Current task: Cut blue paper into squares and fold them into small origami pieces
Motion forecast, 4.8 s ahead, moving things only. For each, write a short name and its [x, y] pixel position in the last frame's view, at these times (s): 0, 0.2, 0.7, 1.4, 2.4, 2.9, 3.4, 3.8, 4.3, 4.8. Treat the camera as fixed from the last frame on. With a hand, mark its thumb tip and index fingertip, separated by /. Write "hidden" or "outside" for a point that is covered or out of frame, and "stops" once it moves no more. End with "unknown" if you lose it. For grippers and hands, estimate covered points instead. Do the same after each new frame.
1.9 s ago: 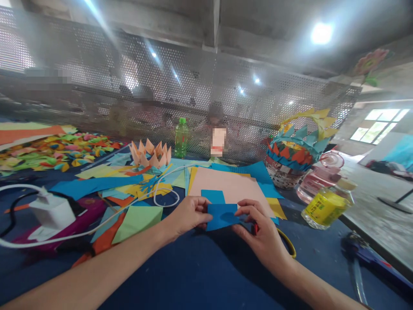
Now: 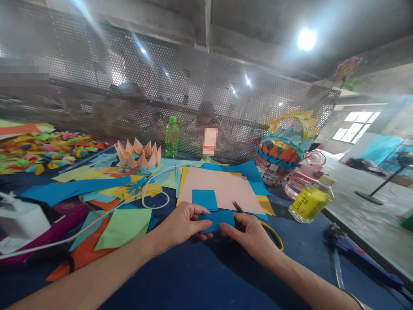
left hand: [218, 226]/[219, 224] [218, 228]/[219, 225] [217, 239]/[217, 227] [215, 233]/[214, 221] [217, 244]/[218, 227] [210, 225]/[206, 212] [219, 244]/[210, 246] [212, 237]/[205, 240] [207, 205]/[204, 211] [211, 207]/[207, 216]
right hand: [220, 224]/[224, 234] [219, 226]/[225, 237] [218, 234]/[219, 240] [223, 231]/[231, 240] [217, 236]/[226, 245] [224, 222]/[230, 234] [220, 235]/[227, 245] [221, 230]/[229, 240] [225, 224]/[232, 235] [224, 225]/[230, 234]

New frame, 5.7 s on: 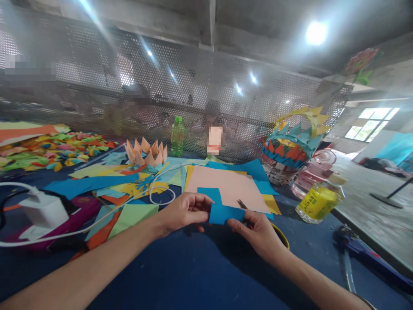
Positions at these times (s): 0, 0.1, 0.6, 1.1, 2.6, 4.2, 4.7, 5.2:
blue paper square: [226, 214] [226, 215] [226, 215] [225, 217] [217, 229] [213, 228] [215, 224] [217, 229]
left hand: [214, 218]/[218, 212] [214, 217]/[218, 211] [213, 219]/[217, 212] [213, 223]/[217, 214] [202, 244]/[211, 247] [194, 253]/[206, 257] [192, 254]/[213, 252] [190, 255]/[212, 256]
right hand: [229, 220]/[234, 231] [229, 220]/[234, 231] [229, 220]/[235, 232] [228, 223]/[234, 233] [228, 243]/[226, 251] [220, 234]/[226, 240] [222, 236]/[225, 237] [229, 242]/[223, 227]

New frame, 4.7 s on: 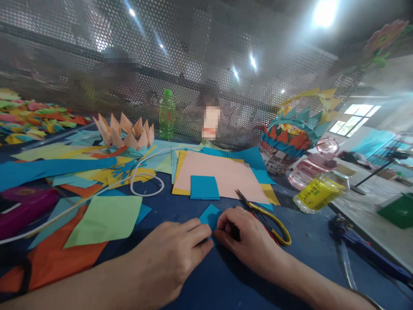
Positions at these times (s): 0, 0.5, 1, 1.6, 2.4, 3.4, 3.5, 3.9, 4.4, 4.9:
blue paper square: [210, 219] [213, 225] [214, 223] [216, 226] [218, 226] [216, 229] [217, 231] [216, 228] [218, 226] [226, 217]
left hand: [183, 257]/[208, 252] [181, 259]/[207, 257] [182, 260]/[205, 262] [179, 263]/[196, 267] [186, 254]/[209, 255] [203, 247]/[215, 247] [203, 248]/[220, 240] [193, 240]/[212, 222] [191, 219]/[204, 220] [200, 225]/[227, 213]
right hand: [219, 232]/[222, 234] [227, 239]/[221, 222] [218, 242]/[219, 222] [230, 244]/[219, 217] [245, 225]/[224, 211] [232, 231]/[228, 242] [233, 231]/[228, 242] [235, 227]/[227, 236] [240, 224]/[232, 228] [241, 221]/[234, 224]

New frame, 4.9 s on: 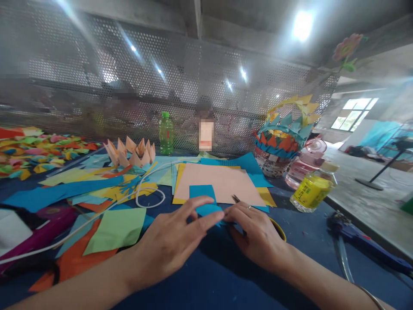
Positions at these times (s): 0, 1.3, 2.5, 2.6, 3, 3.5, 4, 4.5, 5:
blue paper square: [219, 220] [215, 213] [206, 232] [205, 232] [204, 232] [204, 230] [204, 229] [206, 232] [207, 233]
blue paper square: [204, 209] [194, 202] [196, 198] stops
left hand: [197, 228]/[219, 215] [191, 216]/[201, 203] [206, 266]/[207, 267] [206, 265]/[208, 266] [207, 262]/[209, 263] [207, 257]/[214, 256] [213, 266]/[209, 260] [215, 274]/[206, 265] [216, 279]/[207, 270]
right hand: [234, 222]/[226, 226] [233, 220]/[228, 225] [217, 245]/[225, 245] [217, 243]/[225, 245] [215, 240]/[223, 243] [215, 240]/[222, 243] [215, 246]/[221, 240] [228, 238]/[220, 229] [219, 250]/[216, 227]

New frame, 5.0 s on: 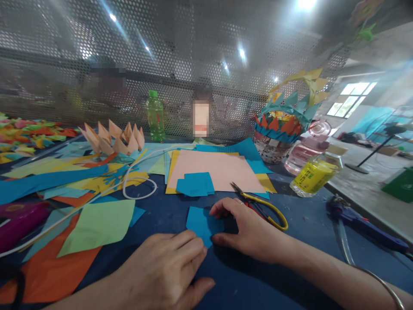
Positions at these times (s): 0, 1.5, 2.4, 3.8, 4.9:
blue paper square: [203, 225] [206, 221] [209, 239] [204, 234] [209, 231]
left hand: [215, 280]/[204, 265] [203, 252]/[204, 249] unknown
right hand: [217, 241]/[213, 218] [227, 223]/[212, 223] [223, 256]/[219, 251] [215, 237]/[223, 238] [219, 241]/[220, 226]

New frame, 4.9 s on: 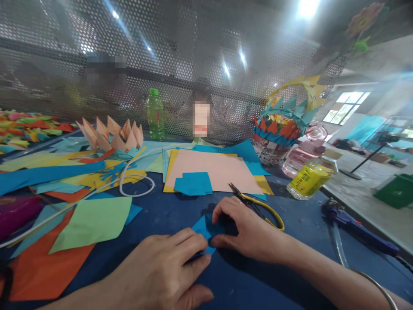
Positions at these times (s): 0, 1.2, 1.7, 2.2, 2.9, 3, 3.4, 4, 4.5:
left hand: [212, 290]/[209, 265] [207, 265]/[211, 256] [205, 253]/[206, 253] [204, 267]/[211, 259] [205, 270]/[209, 260] [206, 269]/[209, 260] [208, 264]/[214, 248] [214, 281]/[213, 256] [213, 289]/[212, 260]
right hand: [216, 240]/[217, 225] [226, 220]/[221, 226] [221, 243]/[212, 248] [222, 251]/[224, 244] [212, 232]/[222, 233] [212, 232]/[222, 233] [213, 232]/[223, 234] [218, 236]/[219, 222] [217, 238]/[219, 221]

